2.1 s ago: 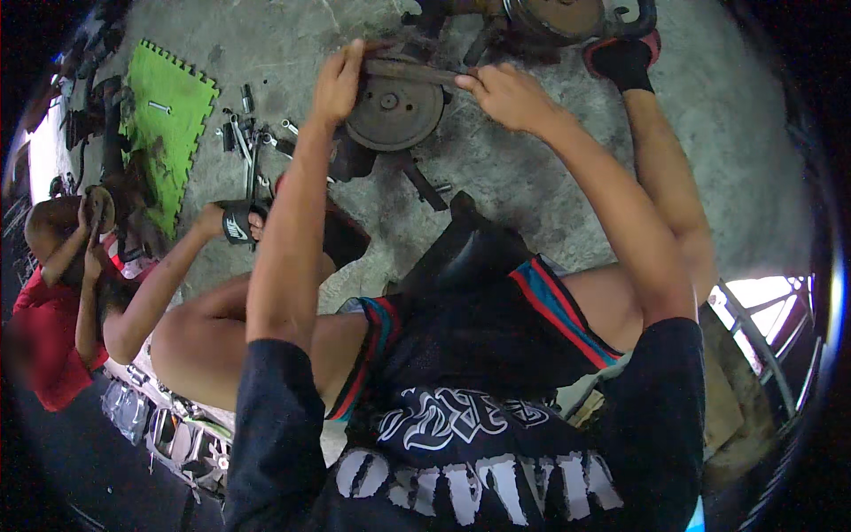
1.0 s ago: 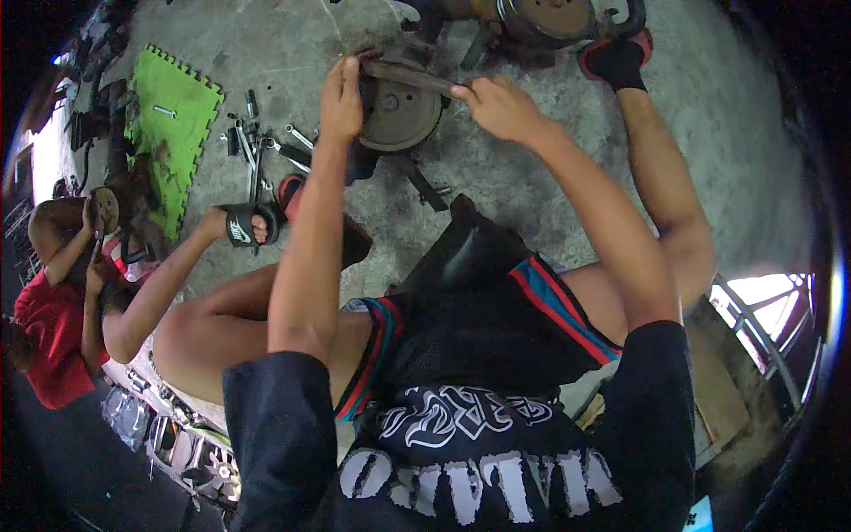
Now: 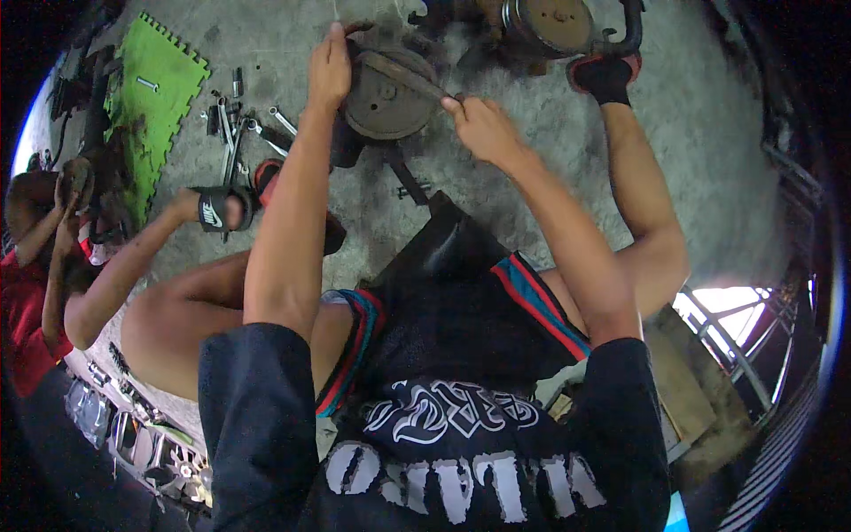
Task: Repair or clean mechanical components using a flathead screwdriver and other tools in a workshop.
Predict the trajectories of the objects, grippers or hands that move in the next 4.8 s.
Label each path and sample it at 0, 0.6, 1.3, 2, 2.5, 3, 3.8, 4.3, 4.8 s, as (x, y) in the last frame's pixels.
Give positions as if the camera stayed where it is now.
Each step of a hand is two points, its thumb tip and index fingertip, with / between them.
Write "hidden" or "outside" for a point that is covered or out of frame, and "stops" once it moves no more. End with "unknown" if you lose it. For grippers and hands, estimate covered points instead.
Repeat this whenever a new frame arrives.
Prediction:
flat rusty metal file: (407, 78) (408, 71) (395, 85) (405, 71) (420, 75) (432, 119) (424, 131) (431, 132) (474, 135)
left hand: (333, 27)/(354, 30) (329, 97)/(331, 87) (316, 12)/(330, 14) (322, 61)/(338, 69) (334, 96)/(339, 77) (334, 91)/(347, 70) (339, 90)/(350, 70) (339, 91)/(351, 70) (339, 82)/(352, 64)
right hand: (446, 103)/(467, 117) (445, 92)/(464, 102) (446, 108)/(465, 116) (449, 80)/(460, 75) (453, 89)/(458, 87) (453, 152)/(462, 163) (448, 158)/(455, 148) (453, 157)/(462, 159) (496, 157)/(501, 158)

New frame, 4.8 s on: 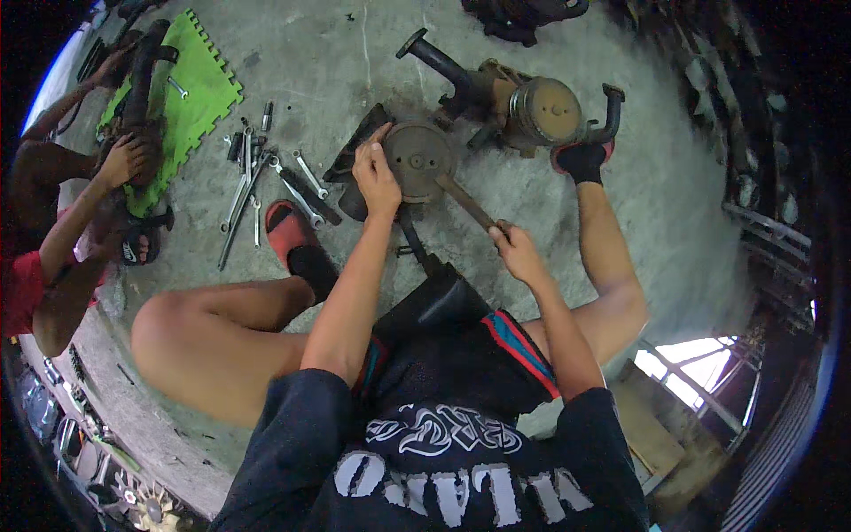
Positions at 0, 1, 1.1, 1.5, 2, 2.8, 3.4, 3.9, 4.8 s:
flat rusty metal file: (471, 206) (461, 203) (463, 196) (455, 167) (461, 200) (468, 199) (514, 115) (405, 121) (471, 144)
water pump with grey round pulley: (414, 164) (409, 162) (415, 161) (415, 161) (414, 161) (416, 163) (413, 161) (390, 157) (394, 154)
left hand: (372, 142)/(383, 128) (383, 118)/(395, 119) (383, 118)/(395, 119) (377, 117)/(376, 110) (378, 113)/(381, 108) (384, 107)/(380, 99) (332, 145)/(344, 141) (352, 153)/(341, 145) (388, 134)/(373, 125)
right hand: (489, 226)/(491, 227) (480, 226)/(483, 246) (479, 219)/(484, 233) (472, 192)/(481, 204) (470, 229)/(479, 203) (494, 234)/(479, 207) (512, 158)/(518, 124) (414, 155)/(409, 122) (488, 160)/(496, 157)

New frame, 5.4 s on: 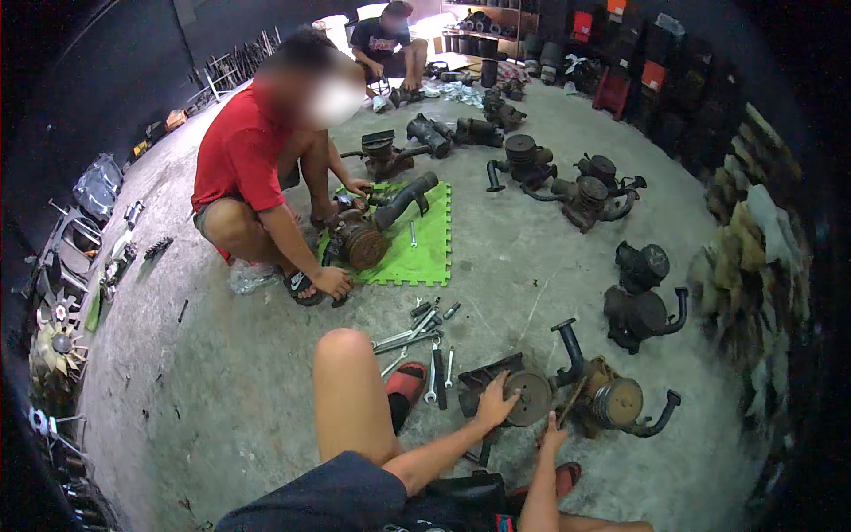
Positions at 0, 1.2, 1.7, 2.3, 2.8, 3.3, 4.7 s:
flat rusty metal file: (569, 403) (567, 399) (569, 401) (571, 399) (567, 395) (553, 410) (541, 419)
left hand: (510, 387)/(499, 368) (506, 385)/(507, 372) (506, 387)/(507, 374) (510, 387)/(511, 373) (514, 383)/(516, 370) (501, 381)/(504, 369) (516, 428)/(540, 384)
right hand: (547, 410)/(551, 418) (558, 404)/(551, 414) (556, 410)/(549, 418) (553, 410)/(554, 417) (557, 409)/(552, 421) (546, 422)/(535, 432) (533, 435)/(530, 439)

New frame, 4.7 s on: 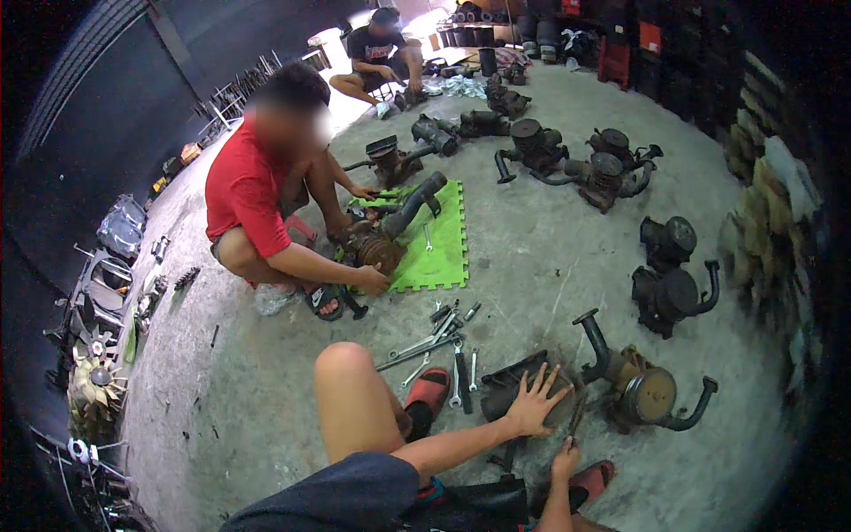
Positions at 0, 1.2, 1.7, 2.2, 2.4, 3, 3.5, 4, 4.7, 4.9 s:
flat rusty metal file: (577, 416) (576, 422) (581, 436) (604, 412) (570, 439) (549, 442) (555, 434) (540, 455) (553, 390) (560, 386)
water pump with grey round pulley: (543, 399) (536, 399) (542, 396) (532, 385) (542, 398) stops
left hand: (547, 430)/(569, 382) (563, 412)/(571, 394) (552, 376)/(553, 364) (523, 361)/(521, 363) (528, 373)/(532, 368) (529, 368)/(530, 366) (525, 372)/(528, 370) (521, 372)/(525, 373) (532, 375)/(534, 374) (542, 371)/(540, 367)
right hand: (568, 435)/(567, 437) (566, 443)/(573, 445) (577, 448)/(584, 452) (584, 447)/(578, 448) (566, 464)/(569, 464) (554, 464)/(556, 465) (557, 458)/(555, 462) (545, 464)/(525, 479) (548, 427)/(552, 406) (555, 416)/(564, 391)

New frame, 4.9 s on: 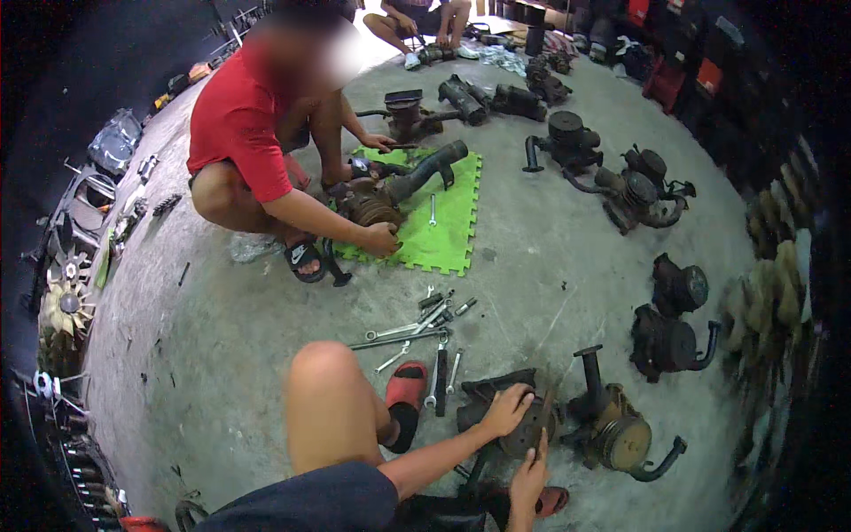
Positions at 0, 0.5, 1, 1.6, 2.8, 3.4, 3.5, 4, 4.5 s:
flat rusty metal file: (547, 420) (546, 392) (548, 399) (548, 383) (556, 411) (541, 421) (558, 393) (553, 391) (549, 389)
water pump with grey round pulley: (521, 424) (520, 421) (518, 423) (519, 425) (518, 424) (522, 428) (519, 422) (506, 412) (490, 394)
left hand: (530, 395)/(528, 388) (517, 399)/(515, 393) (510, 400)/(511, 393) (519, 392)/(519, 390) (509, 389)/(512, 389) (521, 388)/(523, 390) (521, 386)/(522, 389) (502, 390)/(506, 381) (504, 357)/(506, 361)
right hand: (534, 450)/(549, 427) (534, 420)/(547, 398) (533, 425)/(551, 404) (547, 400)/(560, 378) (532, 446)/(552, 421) (525, 457)/(540, 434) (538, 421)/(556, 402) (532, 422)/(530, 426) (529, 392)/(541, 384)

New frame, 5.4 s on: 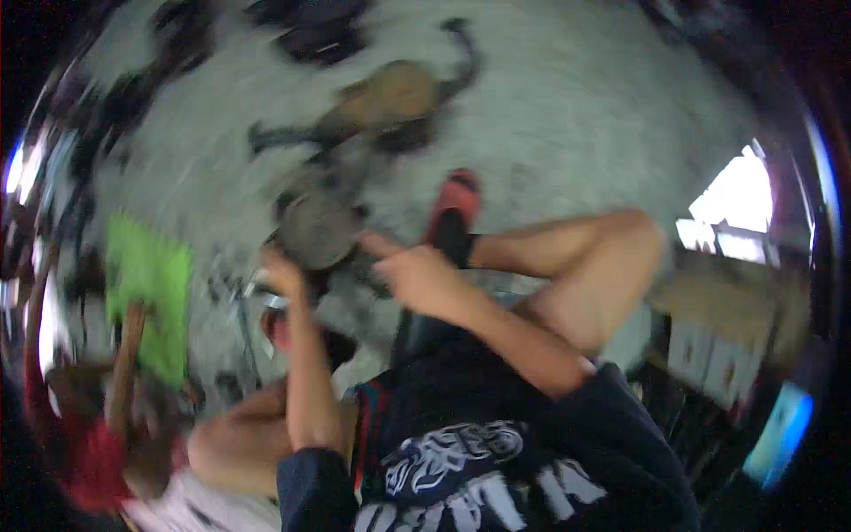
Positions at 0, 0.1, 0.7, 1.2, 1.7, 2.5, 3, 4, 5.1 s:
flat rusty metal file: (362, 217) (373, 221) (277, 195) (279, 197) (266, 177) (327, 204) (312, 171) (325, 184) (282, 188)
water pump with grey round pulley: (319, 231) (333, 224) (328, 235) (325, 236) (323, 237) (327, 231) (352, 208) (325, 225) (319, 233)
left hand: (279, 251)/(268, 244) (298, 243)/(297, 240) (295, 243)/(300, 233) (289, 242)/(296, 233) (280, 238)/(290, 229) (267, 228)/(275, 223) (326, 219)/(323, 217) (305, 229)/(295, 224) (295, 243)/(287, 240)
right hand: (389, 278)/(365, 244) (409, 259)/(392, 227) (301, 210)/(283, 191) (310, 217)/(290, 195) (296, 196)/(282, 176) (364, 243)/(340, 210) (328, 190)/(315, 178) (351, 201)/(334, 178) (316, 209)/(297, 182)

